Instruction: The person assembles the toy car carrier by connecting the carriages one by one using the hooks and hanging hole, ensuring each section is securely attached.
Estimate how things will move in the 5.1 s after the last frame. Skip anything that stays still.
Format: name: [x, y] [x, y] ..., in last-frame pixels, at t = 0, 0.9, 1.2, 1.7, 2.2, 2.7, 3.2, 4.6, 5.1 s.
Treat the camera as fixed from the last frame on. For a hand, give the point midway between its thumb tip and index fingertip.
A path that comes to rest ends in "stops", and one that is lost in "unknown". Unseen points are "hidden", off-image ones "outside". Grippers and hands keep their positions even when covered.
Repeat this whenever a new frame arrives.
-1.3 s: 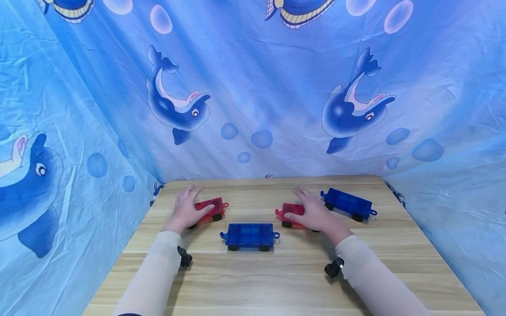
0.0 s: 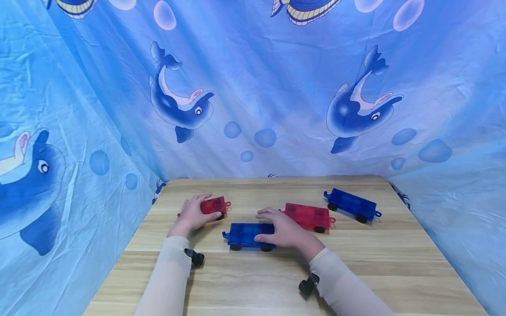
blue toy carriage: [251, 235] [252, 236] [252, 236] [251, 233] [250, 229] [250, 224] [251, 216] [253, 210] [253, 210]
right hand: [251, 229] [251, 237] [250, 237] [250, 235] [249, 231] [248, 225] [250, 218] [250, 211] [250, 211]

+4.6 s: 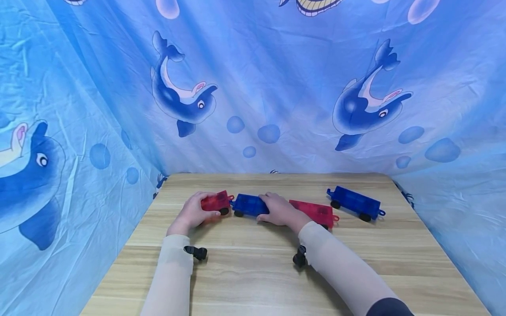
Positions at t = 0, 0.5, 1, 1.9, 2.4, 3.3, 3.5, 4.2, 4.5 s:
red toy carriage: [208, 205] [208, 206] [206, 207] [206, 208] [205, 208] [203, 209] [201, 208] [194, 210] [193, 210]
blue toy carriage: [255, 207] [255, 207] [254, 207] [254, 207] [254, 208] [252, 207] [249, 207] [243, 207] [241, 207]
left hand: [212, 204] [212, 206] [210, 205] [209, 208] [207, 208] [205, 208] [203, 208] [197, 209] [195, 209]
right hand: [253, 208] [253, 208] [252, 208] [252, 208] [253, 208] [269, 209] [275, 208] [291, 202] [293, 203]

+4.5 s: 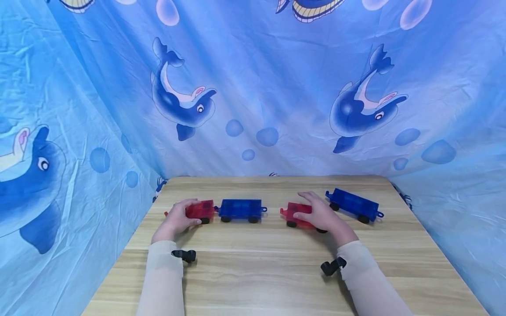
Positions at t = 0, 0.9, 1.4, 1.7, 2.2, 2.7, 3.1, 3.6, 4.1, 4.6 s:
left hand: [194, 212] [193, 202] [209, 192] [230, 191] [249, 198] [250, 202] [252, 205] [251, 209] stops
right hand: [292, 205] [297, 206] [295, 208] [294, 208] [295, 209] [295, 211] [294, 214] [296, 215] [295, 215] [291, 214]

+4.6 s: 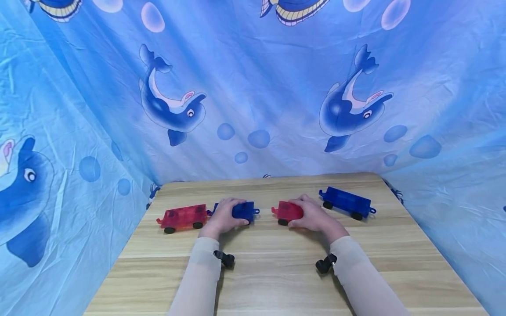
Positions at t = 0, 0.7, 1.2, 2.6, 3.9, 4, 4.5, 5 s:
red toy carriage: [300, 214] [295, 213] [290, 212] [280, 211] stops
right hand: [284, 214] [281, 213] [276, 212] [266, 211] stops

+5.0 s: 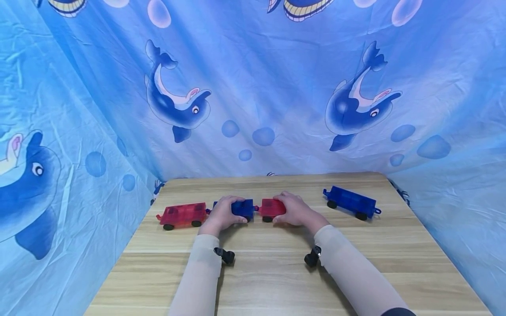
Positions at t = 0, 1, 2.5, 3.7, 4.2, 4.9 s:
red toy carriage: [283, 210] [280, 210] [272, 209] stops
left hand: [241, 211] [239, 211] [231, 211] [231, 210] [236, 201] [260, 197]
right hand: [268, 210] [285, 203] [339, 194] [341, 198] [340, 199] [335, 199]

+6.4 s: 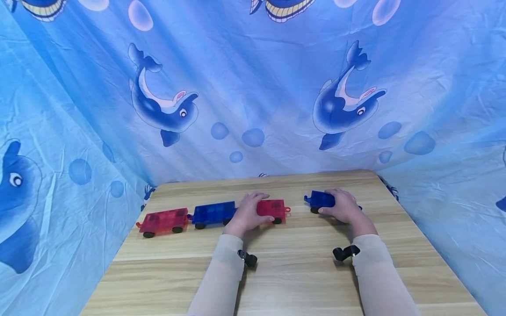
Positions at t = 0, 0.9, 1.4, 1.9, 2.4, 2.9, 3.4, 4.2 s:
blue toy carriage: [332, 203] [330, 204] [326, 205] [320, 206] [316, 207] [312, 207] [308, 208] [304, 208]
right hand: [320, 200] [317, 202] [313, 202] [308, 204] [303, 205] [299, 206] [295, 206] [291, 208]

